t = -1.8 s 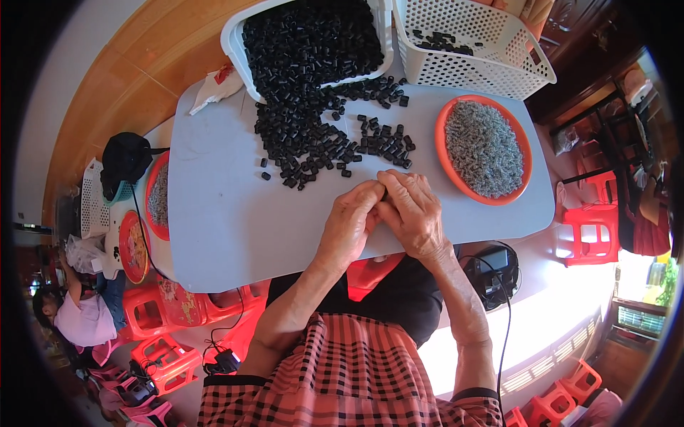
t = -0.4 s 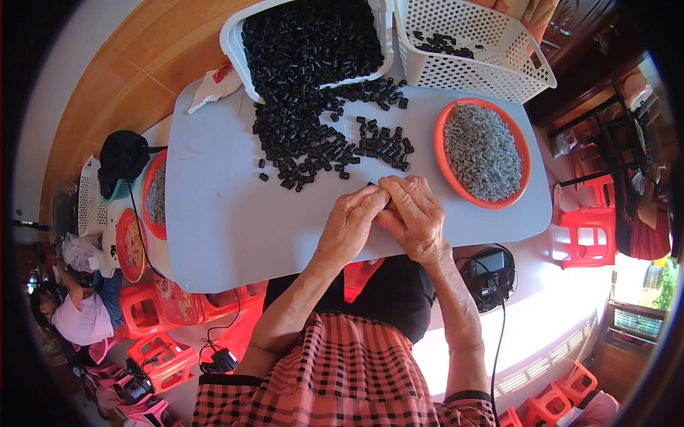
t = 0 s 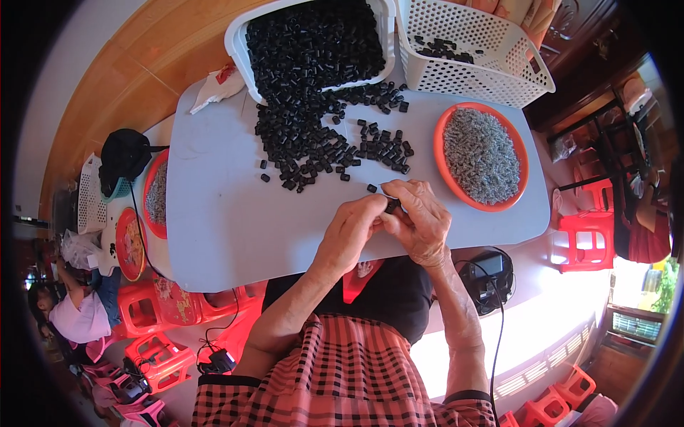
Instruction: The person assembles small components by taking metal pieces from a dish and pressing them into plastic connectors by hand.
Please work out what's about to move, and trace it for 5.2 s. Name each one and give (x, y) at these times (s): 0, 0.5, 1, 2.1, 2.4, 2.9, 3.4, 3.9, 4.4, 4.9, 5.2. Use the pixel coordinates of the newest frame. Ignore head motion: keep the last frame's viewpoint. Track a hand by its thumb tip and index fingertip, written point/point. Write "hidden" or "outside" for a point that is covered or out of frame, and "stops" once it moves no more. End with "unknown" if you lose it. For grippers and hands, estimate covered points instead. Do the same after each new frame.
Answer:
black plastic connector shell: (389, 207) (384, 203) hidden (374, 202) (373, 203) (374, 204) (375, 204) (381, 203) stops
small black plastic insert: (394, 203) hidden hidden (400, 194) (406, 192) (408, 197) (409, 195) (407, 201) (401, 205) (397, 208) (389, 206)
left hand: (377, 198)/(389, 215) (376, 203)/(380, 216) (375, 191)/(389, 201) (366, 195)/(381, 207) (364, 196)/(381, 208) (364, 197)/(381, 209) (366, 198)/(382, 208) (374, 206)/(384, 199) (374, 204)/(386, 202) stops
right hand: (376, 219)/(391, 185) (377, 217)/(383, 186) (397, 205)/(395, 186) (411, 195)/(403, 184) (413, 196)/(408, 185) (416, 198)/(412, 192) (415, 200)/(413, 190) (412, 204)/(411, 195) (405, 209)/(404, 200) (401, 213)/(400, 204) (398, 212)/(395, 201)

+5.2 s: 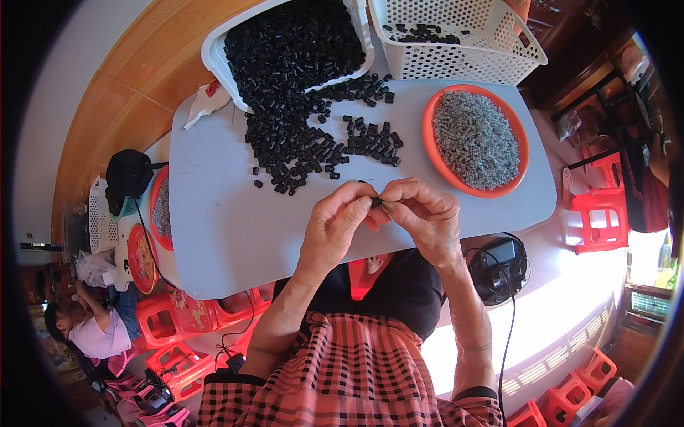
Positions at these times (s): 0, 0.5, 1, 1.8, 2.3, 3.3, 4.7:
left hand: (365, 198)/(378, 201) (373, 205)/(379, 201) (376, 204)/(377, 204) (377, 205)/(377, 201) (378, 206)/(380, 202) (376, 200)/(380, 198) (377, 199)/(380, 199)

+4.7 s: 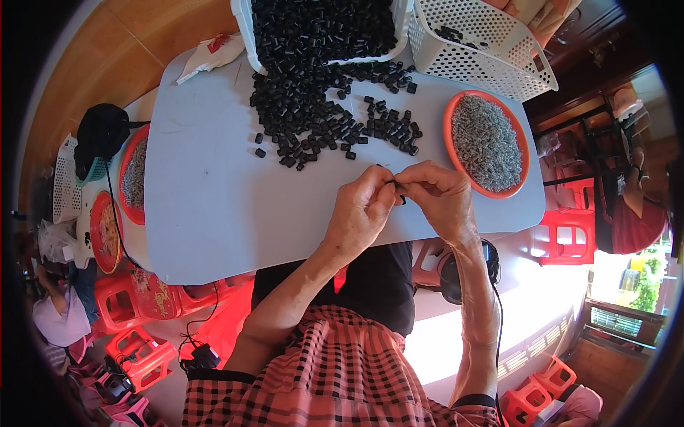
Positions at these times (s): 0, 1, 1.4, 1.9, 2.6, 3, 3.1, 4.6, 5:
right hand: (406, 187)/(399, 180) (405, 185)/(398, 176) (412, 186)/(403, 178) (408, 186)/(403, 176) (408, 184)/(405, 168) (402, 194)/(406, 166) (400, 189)/(406, 160) (387, 199)/(398, 170) (386, 199)/(397, 166)

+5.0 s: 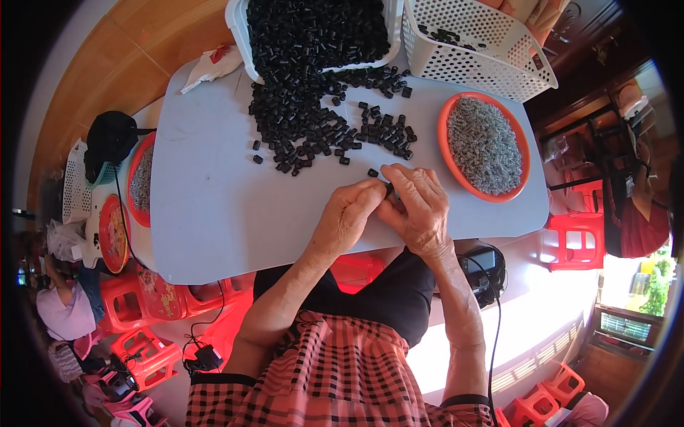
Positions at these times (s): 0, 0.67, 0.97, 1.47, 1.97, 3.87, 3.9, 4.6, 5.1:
left hand: (377, 189)/(383, 204) (378, 186)/(381, 201) (384, 188)/(387, 197) (384, 192)/(385, 208) (380, 190)/(393, 200) (380, 189)/(397, 193) (379, 188)/(395, 193) (381, 190)/(393, 196) (382, 187)/(393, 198)

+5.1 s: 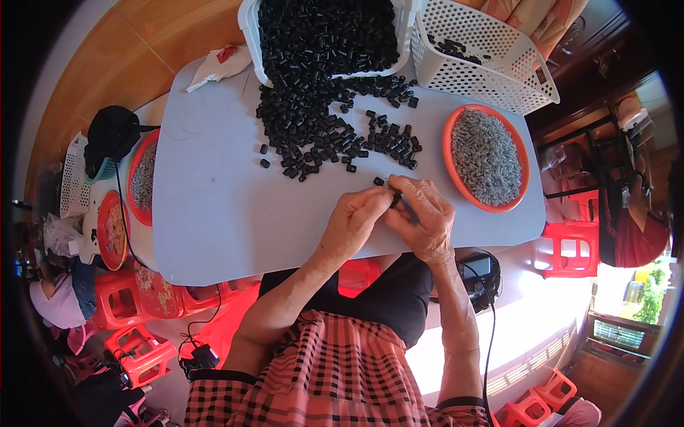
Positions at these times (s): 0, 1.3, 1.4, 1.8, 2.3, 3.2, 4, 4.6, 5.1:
black plastic connector shell: hidden hidden hidden hidden (358, 98) hidden (393, 188) (391, 185) (397, 190)
left hand: (388, 196)/(398, 206) (367, 195)/(379, 199) (378, 193)/(391, 193) (379, 196)/(389, 191) (382, 199)/(391, 194) (364, 180)/(360, 167) (381, 186)/(392, 180) (379, 188)/(388, 178) (386, 192)/(393, 187)
right hand: (389, 213)/(396, 180) (447, 46)/(453, 37) (424, 72)/(423, 64) (370, 107)/(362, 100) (371, 101)/(363, 92) (385, 168)/(382, 165) (495, 171)/(491, 161) (478, 172)/(474, 162) (485, 161)/(482, 155)

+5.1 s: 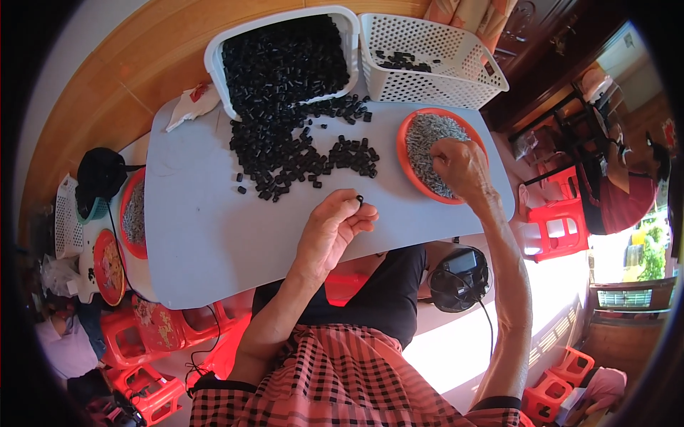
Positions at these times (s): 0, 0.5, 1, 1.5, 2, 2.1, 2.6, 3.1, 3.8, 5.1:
black plastic connector shell: (359, 199) (360, 201) (360, 202) (343, 204) (346, 209) (345, 208) (337, 204) (345, 211) stops
small black plastic insert: hidden hidden hidden hidden (330, 128) (331, 128) (340, 192) (351, 209) stops
left hand: (349, 201)/(356, 196) (355, 203)/(362, 199) (354, 203)/(360, 199) (341, 207)/(348, 200) (343, 212)/(350, 207) (344, 212)/(350, 207) (333, 207)/(341, 203) (343, 213)/(350, 209) stops
right hand: (441, 159)/(437, 154) (380, 199)/(371, 193) (373, 201)/(361, 195) (354, 173)/(349, 166) (337, 129)/(330, 123) (338, 128)/(332, 124) (351, 193)/(338, 187) (361, 210)/(353, 203) (357, 211)/(352, 205) (356, 212)/(347, 202)

